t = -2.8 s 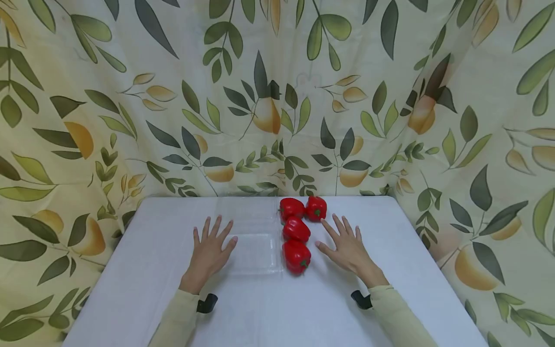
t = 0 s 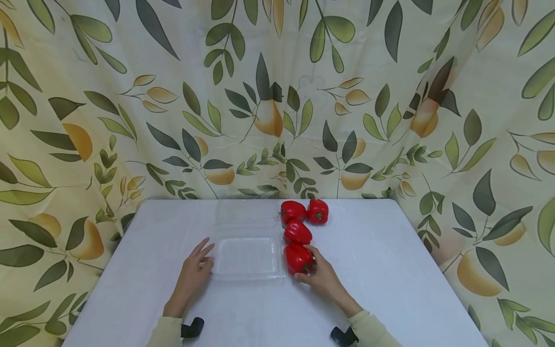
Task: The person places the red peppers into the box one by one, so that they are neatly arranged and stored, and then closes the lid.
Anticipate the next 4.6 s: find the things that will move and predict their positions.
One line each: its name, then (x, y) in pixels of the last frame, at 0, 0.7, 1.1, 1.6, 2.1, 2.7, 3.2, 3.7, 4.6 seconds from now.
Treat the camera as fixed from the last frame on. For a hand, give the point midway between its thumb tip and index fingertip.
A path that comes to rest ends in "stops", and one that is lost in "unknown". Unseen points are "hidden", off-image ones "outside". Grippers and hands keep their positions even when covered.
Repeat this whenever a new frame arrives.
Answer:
red bell pepper: (298, 259) (304, 258) (309, 249) (306, 243) (301, 234) (292, 233) (283, 230) (273, 234) (255, 238)
right hand: (308, 260) (316, 258) (321, 247) (319, 241) (312, 231) (303, 229) (297, 227) (286, 229) (270, 232)

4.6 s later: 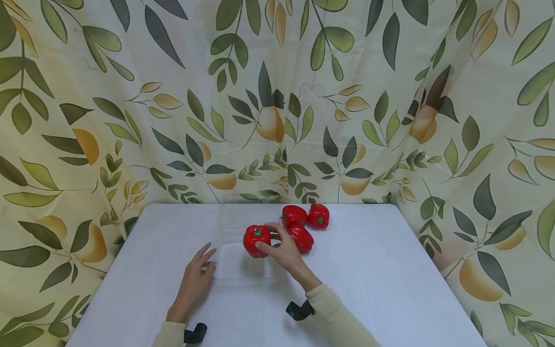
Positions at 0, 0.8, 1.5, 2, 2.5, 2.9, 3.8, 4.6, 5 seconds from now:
red bell pepper: (257, 241) (244, 242) (237, 244) stops
right hand: (271, 235) (255, 236) (247, 236) (243, 237) (240, 239) (243, 243) (285, 227) (309, 229) (306, 233)

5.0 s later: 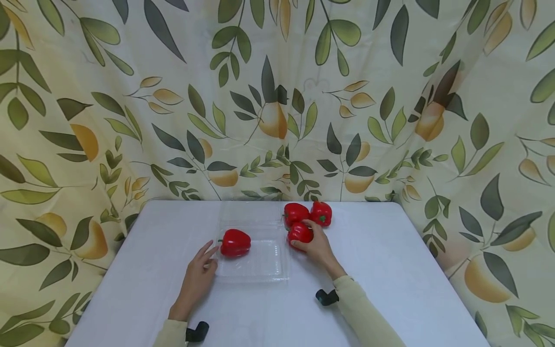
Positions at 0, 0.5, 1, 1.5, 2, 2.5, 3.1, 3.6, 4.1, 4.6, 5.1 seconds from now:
red bell pepper: (300, 235) (302, 235) (307, 233) (305, 230) (294, 232) (285, 240) (272, 242) (264, 239) stops
right hand: (308, 232) (309, 232) (316, 230) (315, 227) (304, 230) (295, 236) (281, 237) (273, 235) stops

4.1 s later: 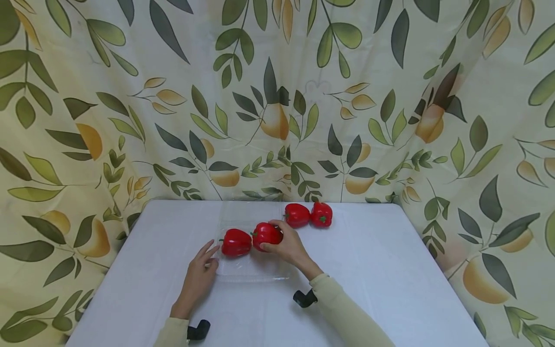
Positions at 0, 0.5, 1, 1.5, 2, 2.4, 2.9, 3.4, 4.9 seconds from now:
right hand: (275, 234) (276, 234) (275, 236) (276, 239) (275, 239) (276, 237) (280, 228) (296, 227) (335, 219)

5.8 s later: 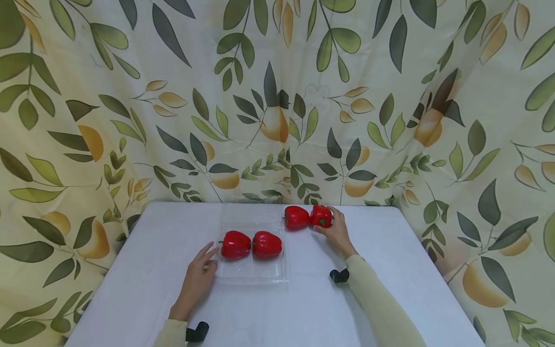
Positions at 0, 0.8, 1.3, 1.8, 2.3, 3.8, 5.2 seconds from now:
red bell pepper: (322, 217) (322, 216) (324, 217) (329, 215) (332, 214) (328, 214) (312, 225)
right hand: (331, 216) (331, 217) (334, 217) (340, 215) (344, 214) (340, 215) (321, 225)

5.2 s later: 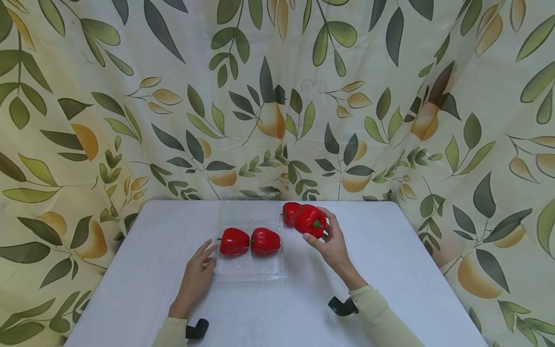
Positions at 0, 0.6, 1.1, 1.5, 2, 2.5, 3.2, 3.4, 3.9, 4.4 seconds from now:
red bell pepper: (310, 221) (295, 231) (277, 239) (267, 244) (258, 247) (249, 251) (239, 255) (237, 255) (234, 260) (233, 261)
right hand: (319, 221) (307, 230) (293, 236) (283, 241) (273, 245) (265, 249) (256, 254) (255, 254) (251, 258) (251, 258)

